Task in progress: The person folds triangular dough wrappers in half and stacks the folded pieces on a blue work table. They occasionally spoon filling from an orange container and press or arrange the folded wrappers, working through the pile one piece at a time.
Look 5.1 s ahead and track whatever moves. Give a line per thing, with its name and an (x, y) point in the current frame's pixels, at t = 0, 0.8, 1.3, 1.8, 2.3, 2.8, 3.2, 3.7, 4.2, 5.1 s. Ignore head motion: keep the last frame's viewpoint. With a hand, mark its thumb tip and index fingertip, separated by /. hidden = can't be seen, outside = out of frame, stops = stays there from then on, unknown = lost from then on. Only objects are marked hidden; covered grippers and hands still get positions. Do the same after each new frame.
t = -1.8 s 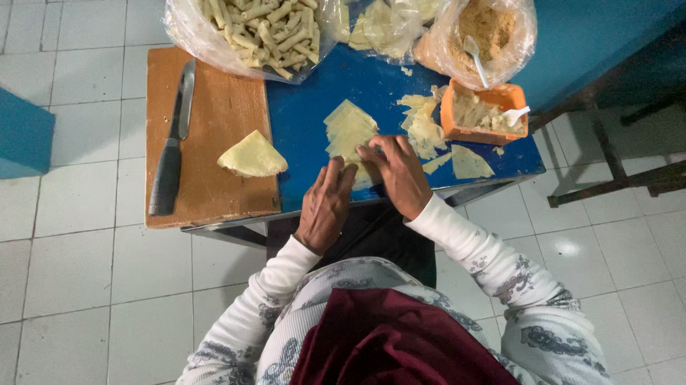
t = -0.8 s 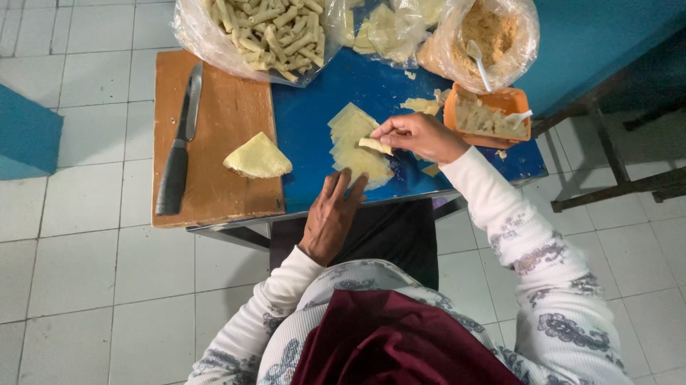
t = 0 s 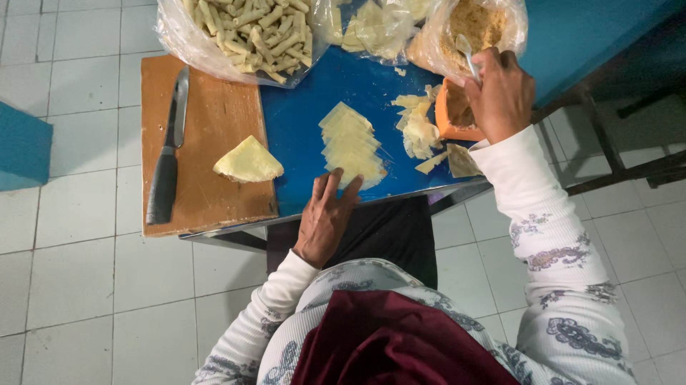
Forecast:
white plastic spoon: (468, 56) (479, 60) (442, 90) (375, 172) (384, 173) (467, 36) (455, 50) stops
left hand: (354, 199)/(359, 177) (353, 201)/(359, 177) (343, 189)/(328, 178) (340, 189)/(328, 181) (340, 184)/(335, 184) (340, 185)/(336, 176) (340, 189)/(334, 174) (339, 189)/(335, 179) (340, 188)/(337, 183) (344, 188)/(345, 186)
right hand: (469, 80)/(478, 62) (502, 68)/(496, 61) (471, 104)/(466, 97) (398, 176)/(397, 169) (419, 180)/(411, 173) (471, 51)/(463, 41) (396, 175)/(392, 166) (384, 177)/(384, 168) (379, 180)/(377, 170) (356, 174)/(336, 169)

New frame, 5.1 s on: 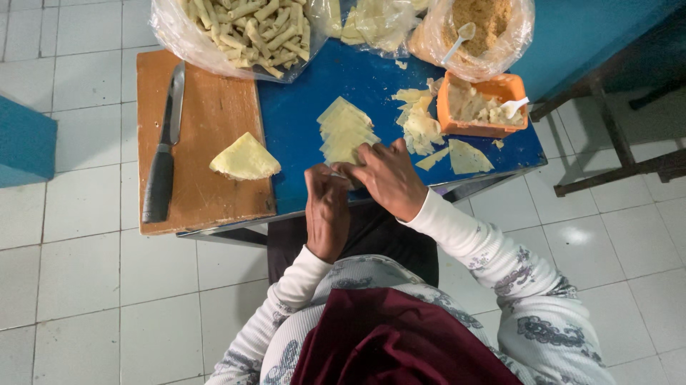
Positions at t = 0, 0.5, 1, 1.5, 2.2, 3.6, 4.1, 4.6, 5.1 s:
left hand: (344, 184)/(345, 182) (343, 177)/(344, 172) (349, 184)/(351, 173) (348, 172)/(348, 169) (345, 164)/(348, 164) (349, 182)/(349, 168) (344, 163)/(342, 164) stops
right hand: (357, 170)/(337, 165) (379, 181)/(366, 168) (367, 168)/(368, 164) (366, 175)/(361, 168) (364, 174)/(361, 163) (360, 179)/(361, 163) (357, 176)/(359, 163) (356, 183)/(360, 165) (352, 184)/(359, 166)

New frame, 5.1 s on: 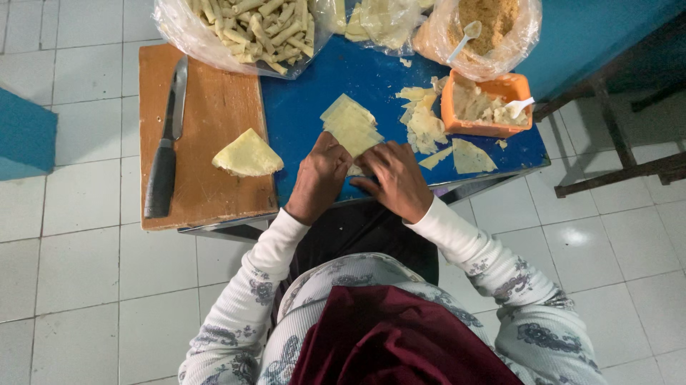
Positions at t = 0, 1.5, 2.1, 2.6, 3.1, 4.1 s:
thin yellow dough wrapper: (356, 167) (353, 168) (353, 162) (355, 159) (353, 148) hidden
left hand: (347, 160)/(345, 162) (354, 175)/(349, 167) (351, 166)/(346, 159) (350, 162)/(347, 158) (360, 193)/(354, 166) (373, 201)/(370, 168)
right hand: (354, 182)/(361, 164) (361, 168)/(360, 163) (357, 165)/(360, 159) (363, 164)/(360, 155) (376, 154)/(354, 133) outside

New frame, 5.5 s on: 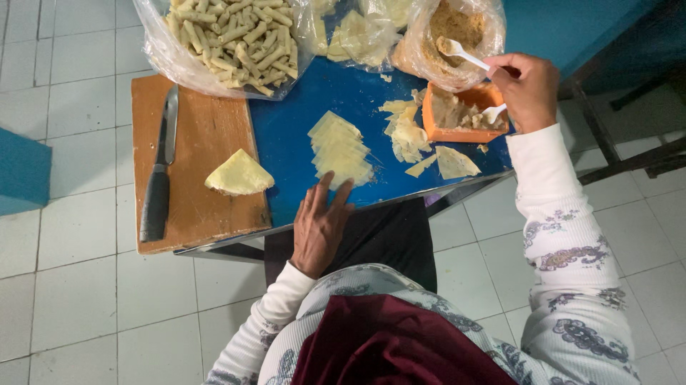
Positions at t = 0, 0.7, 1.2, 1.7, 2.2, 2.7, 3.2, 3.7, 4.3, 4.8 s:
white plastic spoon: (464, 55) (372, 171) (372, 176) (467, 45) (458, 65) stops
left hand: (350, 206)/(348, 182) (332, 186)/(324, 182) (333, 181)/(329, 183) (343, 184)/(336, 173) (346, 195)/(340, 173) (347, 195)/(341, 173) (348, 196)/(343, 173) (350, 196)/(344, 173) (345, 184)/(343, 176) (345, 179)/(342, 175)
right hand: (493, 69)/(488, 61) (410, 176)/(401, 167) (413, 187)/(399, 174) (492, 55)/(487, 50) (374, 176)/(373, 167) (373, 170)/(373, 166) (371, 171)/(373, 167) (375, 172)/(365, 163) (359, 167)/(359, 164) (357, 177)/(353, 169)

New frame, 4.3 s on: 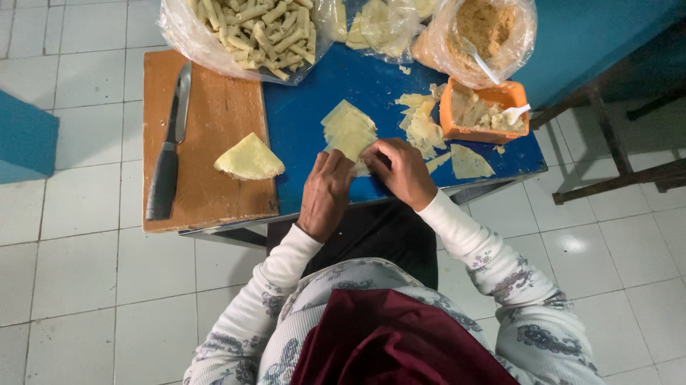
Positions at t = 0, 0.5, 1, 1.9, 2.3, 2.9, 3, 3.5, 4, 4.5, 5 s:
white plastic spoon: (479, 61) (479, 61) (479, 61) (479, 61) (479, 61) (477, 56) (478, 57) (489, 55) (492, 51) (371, 159) (372, 160)
thin yellow dough wrapper: (358, 164) (354, 165) (355, 157) (361, 127) (344, 95) hidden hidden hidden hidden hidden hidden
left hand: (353, 176)/(351, 168) (353, 171)/(350, 166) (350, 161)/(348, 161) (365, 191)/(360, 162) (374, 199)/(370, 166) (372, 200)/(373, 166) (371, 199)/(372, 166) (370, 199)/(370, 167) (348, 179)/(343, 162) (340, 171)/(333, 164) (336, 171)/(332, 157)
right hand: (368, 160)/(368, 157) (365, 170)/(362, 161) (364, 162)/(360, 155) (368, 141)/(341, 114) (332, 85)/(327, 50) (478, 64)/(491, 52) (483, 73)/(493, 63) (510, 64)/(508, 65) (517, 66)/(512, 57) (401, 162)/(395, 157) (399, 161)/(393, 155)

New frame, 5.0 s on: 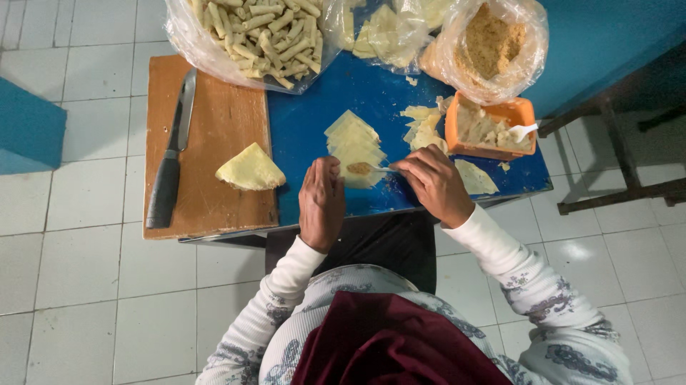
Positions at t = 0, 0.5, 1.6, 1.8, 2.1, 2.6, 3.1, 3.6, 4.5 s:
white plastic spoon: (375, 169) (377, 168) (485, 69) stops
thin yellow dough wrapper: (360, 169) (360, 169) (360, 169) (360, 169) (360, 170) (357, 171) (356, 168) (356, 163) (360, 154)
left hand: (338, 178)/(335, 165) (341, 176)/(341, 155) (351, 188)/(347, 163) (352, 189)/(347, 165) (353, 192)/(350, 166) (358, 193)/(353, 171) (352, 167)/(352, 167) (352, 170)/(353, 170) (351, 185)/(349, 167)
right hand: (402, 171)/(396, 165) (404, 169)/(399, 164) (416, 153)/(413, 144) (386, 176)/(389, 166) (384, 173)/(386, 166) (378, 175)/(371, 167) (368, 171)/(365, 164) (364, 173)/(364, 166) (376, 166)/(357, 143)

